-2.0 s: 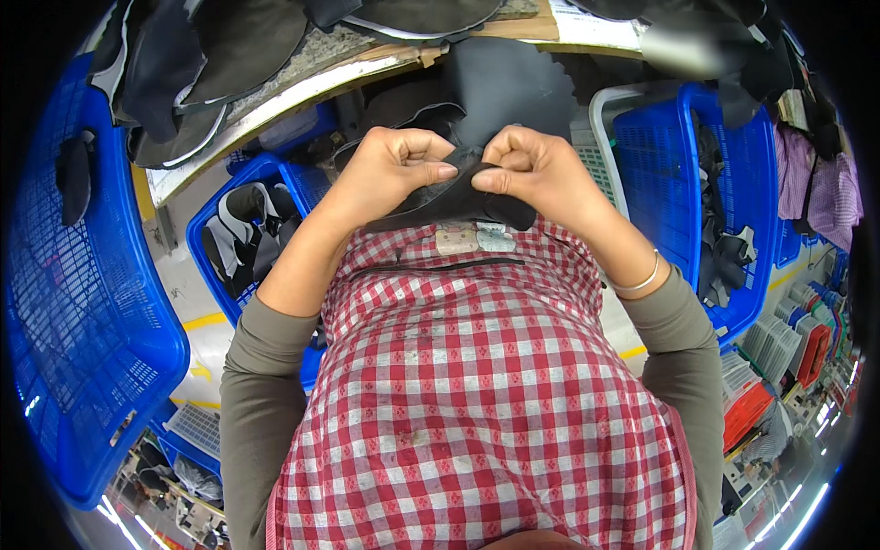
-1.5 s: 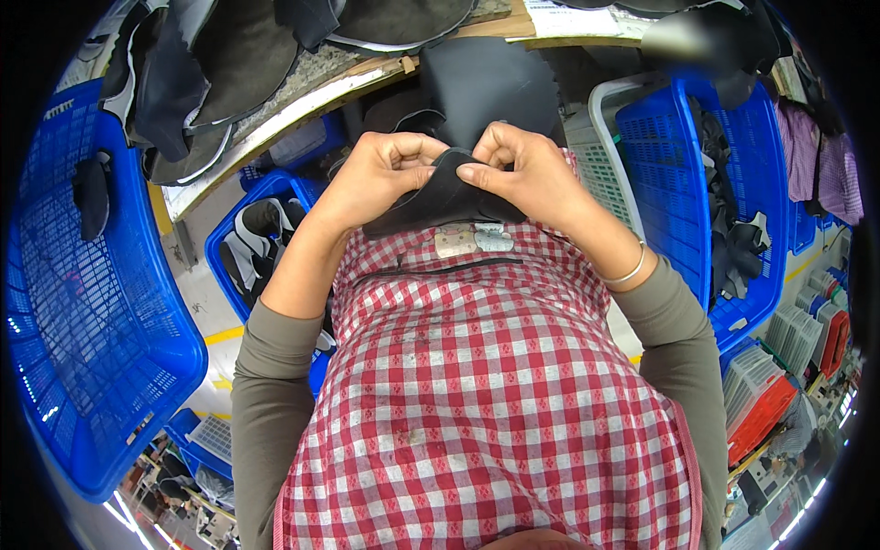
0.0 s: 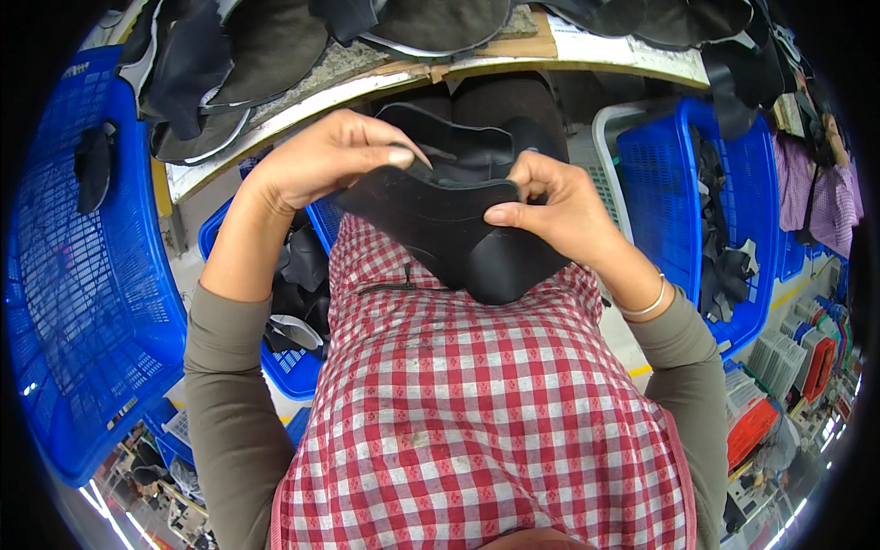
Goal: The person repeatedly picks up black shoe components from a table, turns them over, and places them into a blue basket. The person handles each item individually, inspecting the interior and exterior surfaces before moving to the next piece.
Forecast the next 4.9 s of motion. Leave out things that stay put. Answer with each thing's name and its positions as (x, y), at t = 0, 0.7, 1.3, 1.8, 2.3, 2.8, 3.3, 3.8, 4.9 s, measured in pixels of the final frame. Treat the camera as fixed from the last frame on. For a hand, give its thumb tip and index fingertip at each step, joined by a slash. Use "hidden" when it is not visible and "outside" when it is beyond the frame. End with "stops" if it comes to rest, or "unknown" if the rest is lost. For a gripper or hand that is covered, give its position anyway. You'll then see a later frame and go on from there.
black leather shoe upper: (454, 213) (458, 215) (461, 208) (467, 211) (470, 213) (469, 206) (62, 204) (82, 244) (82, 244)
black leather shoe upper: (223, 58) (223, 58) (223, 58) (223, 58) (223, 58) (223, 58) (223, 58) (235, 25) (206, 96)
left hand: (410, 160)/(422, 162) (422, 169)/(443, 166) (400, 195)/(404, 156) (412, 200)/(392, 159) (426, 187)/(417, 183) (430, 184)/(420, 176) (67, 197)/(50, 202) (159, 73)/(137, 69) (229, 199)/(202, 188)
right hand: (483, 214)/(519, 201) (466, 208)/(467, 200) (467, 198)/(477, 189) (429, 204)/(451, 177) (439, 201)/(453, 179) (463, 207)/(484, 183) (417, 185)/(411, 186) (399, 146)/(379, 100) (202, 191)/(253, 166)

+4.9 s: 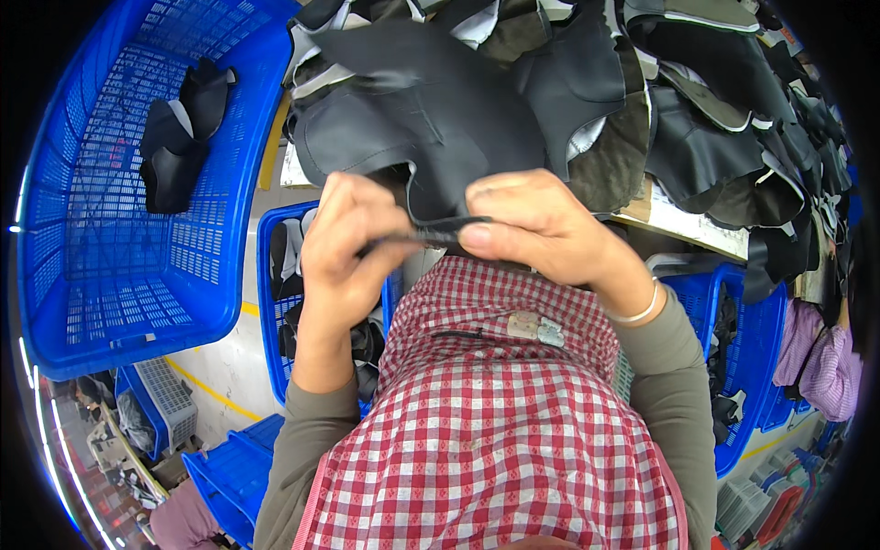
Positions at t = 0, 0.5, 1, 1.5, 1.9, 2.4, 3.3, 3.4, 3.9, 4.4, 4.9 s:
black leather shoe upper: (419, 137) (451, 123) (482, 114) (496, 114) (500, 136) (478, 167) (541, 123) (532, 123) (526, 131) (491, 271) (528, 300)
left hand: (417, 240)/(410, 224) (394, 195)/(388, 173) (423, 208)/(448, 191) (410, 185)/(452, 167) (407, 204)/(428, 193) (435, 244)/(437, 219) (507, 223)/(573, 175) (497, 202)/(545, 169) (487, 151)/(507, 138) (374, 183)/(411, 236) (498, 312)/(524, 269)
right hand: (461, 249)/(480, 243) (549, 242)/(517, 256) (595, 162)/(546, 182) (537, 175)/(534, 106) (502, 208)/(499, 189) (504, 220)/(498, 206) (581, 132)/(570, 130) (567, 152)/(558, 146) (574, 160)/(560, 155) (575, 318)/(584, 313) (563, 345)/(561, 335)

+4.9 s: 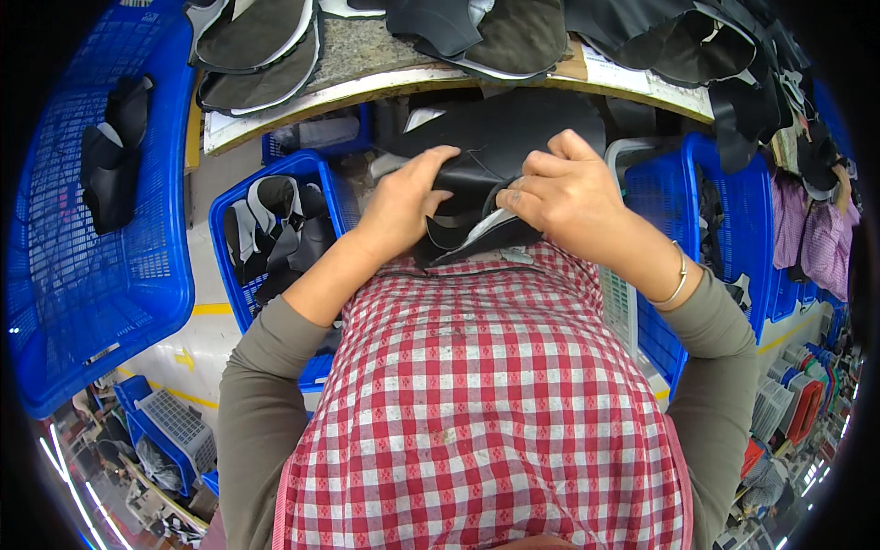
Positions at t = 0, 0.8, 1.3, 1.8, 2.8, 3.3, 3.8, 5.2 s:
left hand: (445, 200)/(459, 144) (484, 183)/(489, 175) (479, 193)/(492, 182) (479, 193)/(486, 188) (439, 170)/(453, 163) (426, 156)/(443, 164) (431, 167)/(416, 122) (443, 150)/(430, 136)
right hand: (523, 208)/(516, 196) (504, 200)/(519, 190) (505, 200)/(520, 196) (503, 197)/(516, 198) (496, 193)/(489, 174) (475, 195)/(478, 183) (491, 179)/(499, 172) (456, 178)/(464, 153)

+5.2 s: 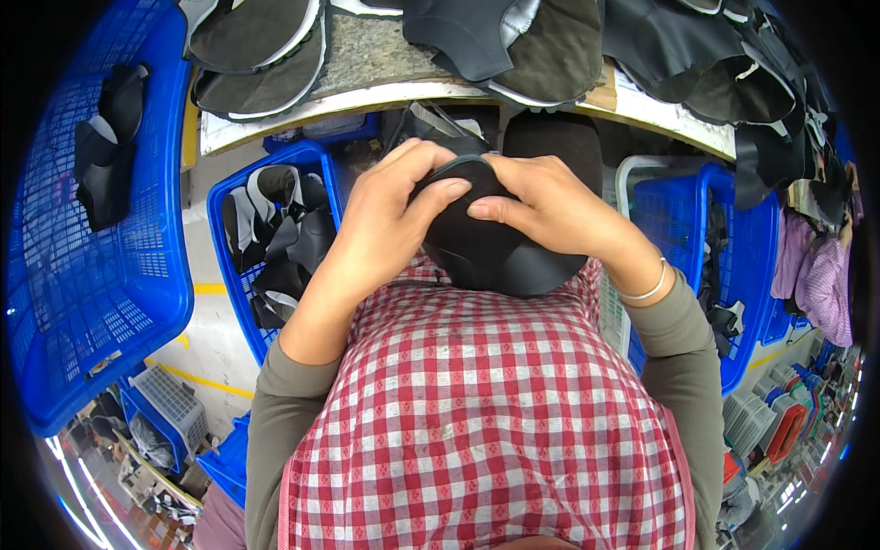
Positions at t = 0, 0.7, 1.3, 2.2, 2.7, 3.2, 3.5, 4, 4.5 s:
black leather shoe upper: (484, 223) (495, 226) (488, 223) (499, 194) (466, 190) (492, 165) (489, 198) (511, 234) (533, 204)
left hand: (460, 185)/(448, 168) (466, 207)/(468, 184) (446, 177)/(440, 173) (412, 251)/(436, 149) (421, 139)/(413, 151) (471, 193)/(493, 171) (449, 243)/(463, 228) (475, 279)/(497, 266) (521, 254)/(546, 233)
right hand: (471, 214)/(480, 184) (486, 219)/(522, 203) (478, 200)/(509, 195) (580, 202)/(577, 183) (566, 238)/(556, 214) (560, 248)/(576, 220) (571, 269)/(579, 260) (566, 283)/(572, 265) (572, 261)/(559, 235)

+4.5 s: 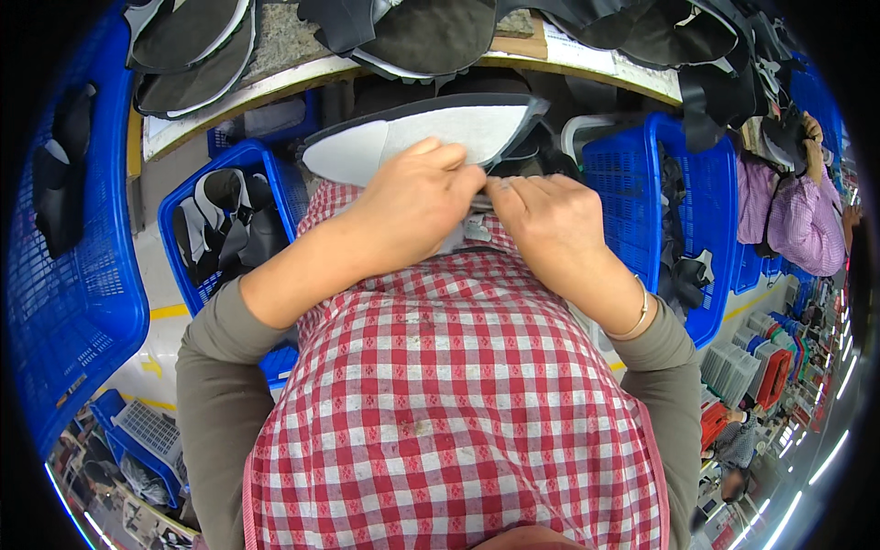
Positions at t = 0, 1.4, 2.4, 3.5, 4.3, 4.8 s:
black leather shoe upper: (461, 154) (467, 152) (432, 166) (427, 176) stops
left hand: (455, 207)/(478, 182) (441, 153)/(446, 152) (416, 219)/(432, 205) (421, 159)/(432, 148) (419, 163)/(430, 149) (426, 172)/(432, 158)
right hand: (512, 208)/(492, 182) (458, 214)/(461, 209) (453, 162)/(447, 154) (462, 174)/(467, 139) (453, 169)/(456, 132) (451, 173)/(451, 132)

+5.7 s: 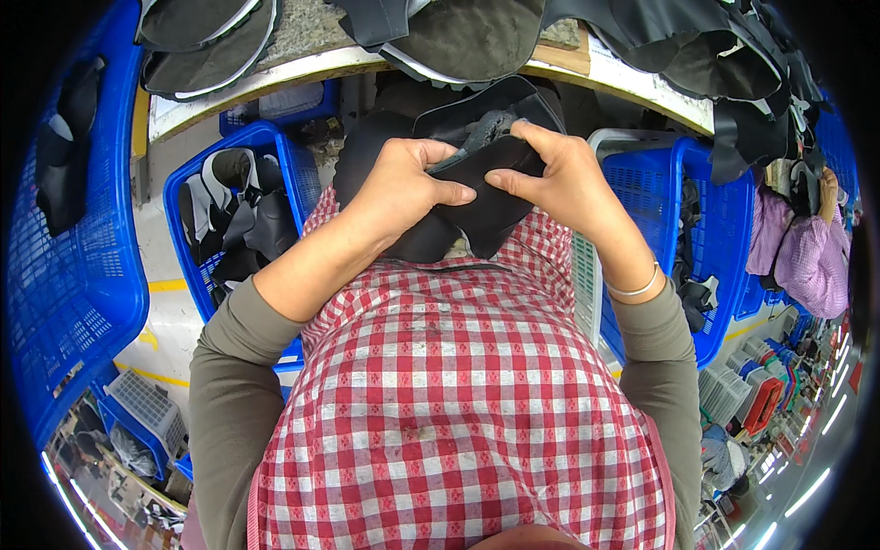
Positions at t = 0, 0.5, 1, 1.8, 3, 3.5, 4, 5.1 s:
black leather shoe upper: (454, 181) (452, 178) (457, 173) (477, 178) (470, 187) (458, 184) (452, 186) (460, 170)
left hand: (472, 198)/(477, 176) (466, 186)/(466, 165) (465, 186)/(476, 145) (495, 164)/(498, 151) (484, 172)/(486, 163) (493, 155)/(490, 153) (480, 148)/(482, 151) (479, 184)/(471, 171)
right hand: (491, 180)/(497, 141) (492, 175)/(500, 138) (509, 164)/(534, 138) (517, 161)/(537, 164) (502, 182)/(518, 171) (483, 186)/(504, 170) (476, 184)/(498, 168) (510, 166)/(529, 155)

